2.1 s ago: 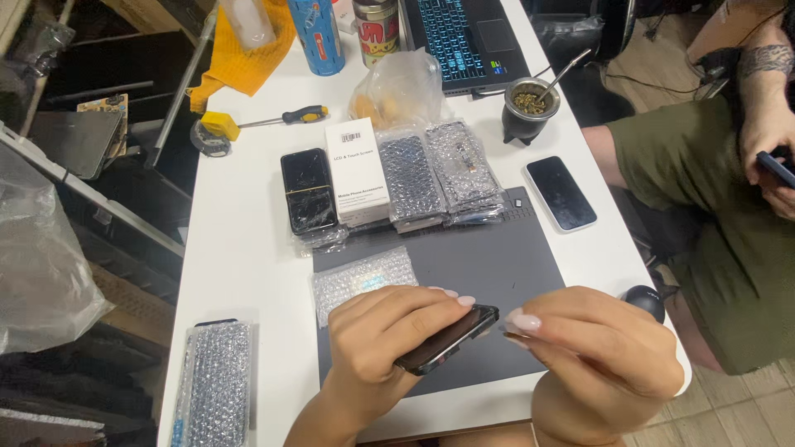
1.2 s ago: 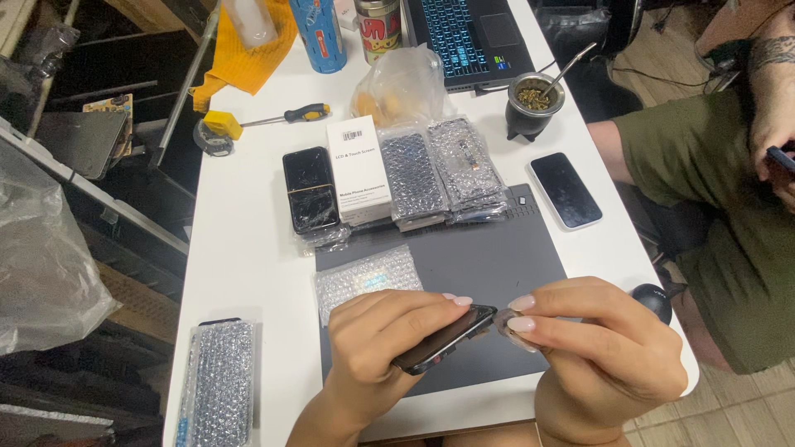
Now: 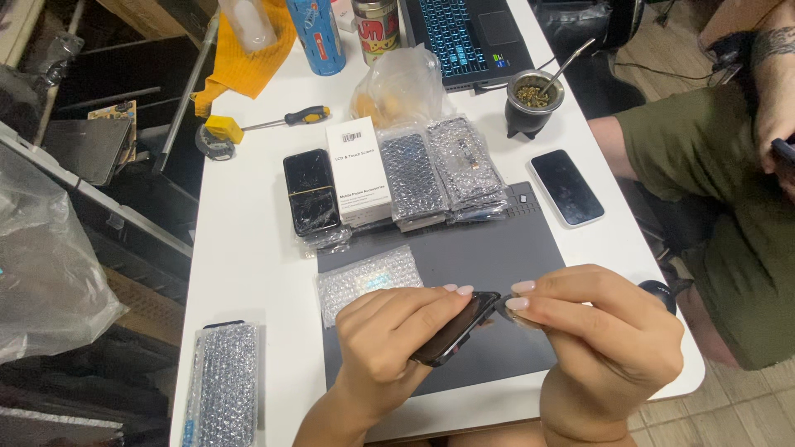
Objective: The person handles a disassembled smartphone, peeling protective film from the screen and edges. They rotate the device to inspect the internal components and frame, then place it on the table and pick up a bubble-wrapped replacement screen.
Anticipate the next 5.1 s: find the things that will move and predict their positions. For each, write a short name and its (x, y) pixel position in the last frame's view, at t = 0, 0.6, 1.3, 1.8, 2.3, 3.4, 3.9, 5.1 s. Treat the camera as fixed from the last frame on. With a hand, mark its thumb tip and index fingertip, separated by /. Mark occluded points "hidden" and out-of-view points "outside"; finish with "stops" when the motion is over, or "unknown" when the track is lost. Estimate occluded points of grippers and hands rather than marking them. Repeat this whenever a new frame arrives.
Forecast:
cracked phone screen with silver back frame: (455, 328) (454, 320) (460, 315) (459, 313) (418, 356) (462, 366) (452, 326) (406, 299)
thin metal pry pick: (513, 312) (498, 317) (500, 315) (489, 312) (514, 274) (472, 394) (469, 346) hidden
left hand: (460, 318)/(467, 299) (441, 304)/(462, 294) (470, 305)/(476, 292) (484, 314)/(484, 295) (458, 384)/(454, 343) (473, 342)/(478, 338) (489, 329)/(474, 281) (427, 312)/(430, 295)
right hand: (533, 286)/(522, 306) (516, 290)/(505, 307) (538, 288)/(512, 309) (516, 293)/(496, 305) (518, 269)/(504, 278) (481, 382)/(471, 382) (470, 334)/(467, 334) (616, 437)/(622, 430)

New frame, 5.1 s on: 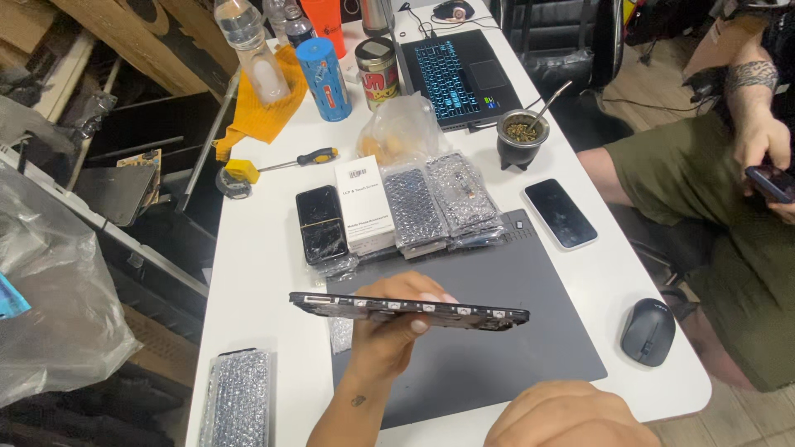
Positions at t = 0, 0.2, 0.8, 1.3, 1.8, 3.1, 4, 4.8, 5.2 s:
cracked phone screen with silver back frame: (409, 310) (405, 311) (419, 310) (419, 316) (413, 331) (401, 318) (426, 330) (442, 302) (443, 320)
thin metal pry pick: hidden hidden (554, 331) (552, 331) hidden (548, 336) (538, 320) hidden hidden
left hand: (427, 322)/(431, 308) (421, 322)/(430, 311) (415, 298)/(396, 255) (422, 306)/(402, 269) (431, 330)/(417, 321) (410, 315)/(391, 284) (461, 313)/(461, 301) (468, 311)/(463, 291) (469, 321)/(467, 285)
right hand: (599, 426)/(610, 426) (582, 426)/(560, 412) (535, 323)/(522, 343) (534, 315)/(531, 345) (544, 292)/(546, 335) (531, 322)/(527, 336) (554, 316)/(528, 315) (564, 434)/(565, 441) (584, 374)/(556, 371)

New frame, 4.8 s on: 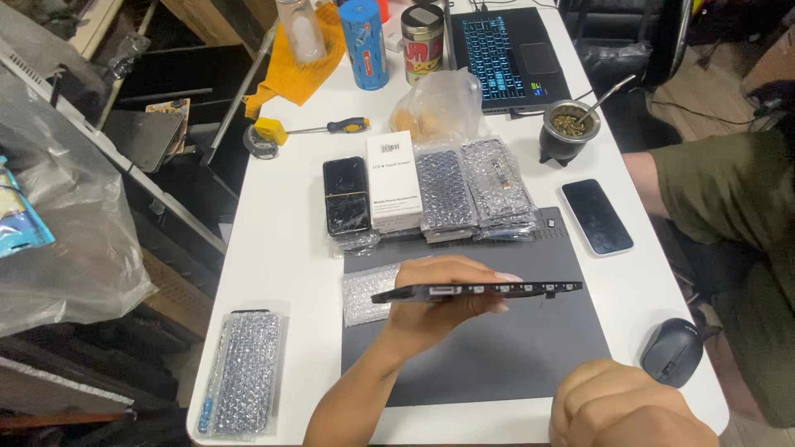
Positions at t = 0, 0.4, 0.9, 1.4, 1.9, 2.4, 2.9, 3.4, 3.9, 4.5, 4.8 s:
cracked phone screen with silver back frame: (478, 292) (478, 310) (484, 323) (491, 340) (494, 343) (503, 321) (500, 287) (482, 277) (460, 281) (455, 295) (450, 299)
thin metal pry pick: hidden hidden (536, 314) (531, 317) (537, 311) (566, 277) (570, 258) (561, 252) (572, 254) (579, 262) (588, 270)
left hand: (506, 305)/(503, 284) (508, 316)/(509, 278) (514, 334)/(524, 295) (515, 356)/(508, 330) (521, 361)/(525, 319) (483, 288)/(526, 289) (438, 249)/(541, 296) (432, 241)/(525, 271) (408, 241)/(507, 257) (394, 254)/(512, 258) (391, 255)/(510, 261)
right hand: outside (641, 395)/(603, 384) (547, 308)/(525, 309) (537, 308)/(518, 313) (541, 298)/(520, 312) (579, 267)/(543, 270) (581, 249)/(551, 248) (567, 241)/(542, 240) (577, 241)/(553, 241) (584, 249)/(558, 249) (592, 255)/(564, 262)

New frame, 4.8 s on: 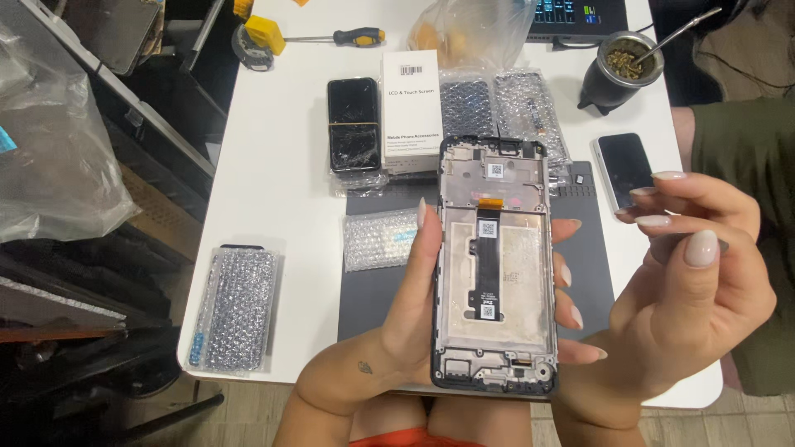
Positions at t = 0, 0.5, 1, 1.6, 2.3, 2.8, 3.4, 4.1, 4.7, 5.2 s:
cracked phone screen with silver back frame: (493, 266) (474, 259) (482, 223) (545, 221) (435, 238) (448, 241) (535, 226) (529, 243) (462, 251) (480, 249)
thin metal pry pick: (673, 248) (684, 292) (653, 294) (620, 289) (512, 239) (499, 253) (499, 253) hidden hidden hidden
bubble wrap sleeve with blue sticker: (381, 240) (381, 240) (381, 240) (381, 240) (381, 240) (381, 240) (412, 243) (457, 257) (459, 258) (479, 253)
left hand: (426, 207)/(573, 227) (413, 200)/(553, 216) (488, 253)/(514, 193) (561, 258)/(491, 184) (453, 271)/(462, 204) (463, 249)/(463, 211) (457, 275)/(434, 194) (474, 299)/(463, 214) (480, 293)/(458, 209) (487, 303)/(471, 222)
right hand: (701, 235)/(644, 235) (701, 276)/(647, 293) (663, 277)/(671, 321) (634, 282)/(600, 293) (500, 236)/(503, 215) (501, 225)/(500, 205) (546, 226)/(565, 180) (538, 270)/(575, 188) (471, 303)/(479, 233) (518, 240)/(508, 204)

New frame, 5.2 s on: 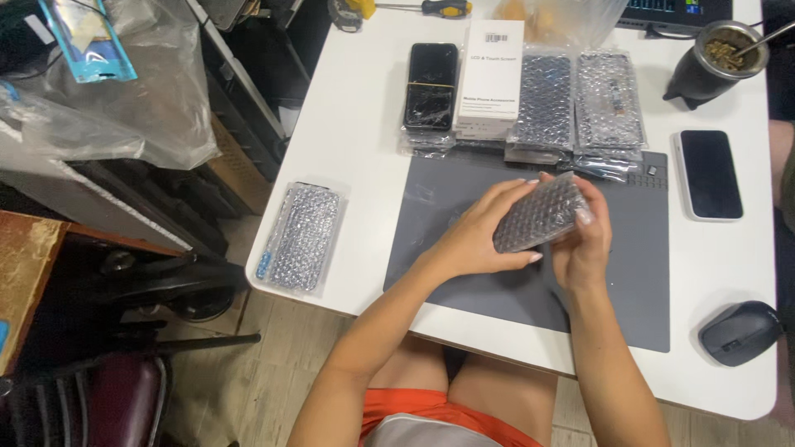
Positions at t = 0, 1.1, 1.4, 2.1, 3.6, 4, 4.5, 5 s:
cracked phone screen with silver back frame: (539, 214) (340, 143) stops
bubble wrap sleeve with blue sticker: (539, 214) (340, 143) stops
phone screen with black back frame: (544, 101) (544, 101) (544, 101) (544, 101) (529, 185) (517, 180) (520, 190) (528, 197)
clear bubble wrap sleeve: (544, 101) (544, 101) (544, 101) (544, 101) (540, 182) (523, 176) (531, 185) (544, 190)
left hand: (537, 263)/(537, 183) (362, 194)/(311, 153) (347, 219)/(299, 180) (433, 163)/(426, 139) (545, 224)/(519, 150) (503, 188)/(544, 160) (514, 190)/(559, 179) (520, 199)/(565, 187)
right hand: (579, 211)/(575, 178) (568, 195)/(544, 197) (567, 196)/(544, 200) (583, 188)/(568, 193) (548, 208)/(542, 194) (598, 196)/(585, 187) (579, 199)/(578, 194) (580, 205)/(584, 201)

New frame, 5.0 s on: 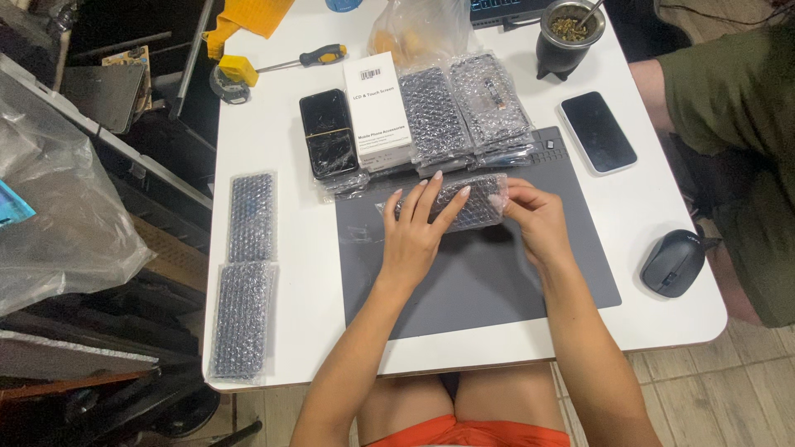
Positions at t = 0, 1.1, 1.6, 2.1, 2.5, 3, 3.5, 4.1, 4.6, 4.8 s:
phone screen with black back frame: (450, 205) (461, 205) (458, 214) (456, 213) (458, 209) (449, 238) (468, 217) (466, 222) (464, 214) (454, 206)
clear bubble wrap sleeve: (445, 205) (376, 228) stops
left hand: (438, 212)/(468, 192) (450, 234)/(436, 212) (429, 220)/(433, 217) (436, 226)/(441, 222) (416, 215)/(422, 198) (437, 217)/(438, 205) (455, 251)/(457, 221) (441, 238)/(456, 217) (444, 238)/(440, 217) (434, 227)/(417, 197)
right hand: (492, 199)/(494, 195) (516, 183)/(511, 188) (478, 208)/(495, 176) (508, 198)/(493, 169) (506, 198)/(498, 170) (480, 205)/(476, 183) (501, 197)/(500, 181) (503, 212)/(494, 186) (508, 199)/(505, 185) (505, 198)/(503, 186)

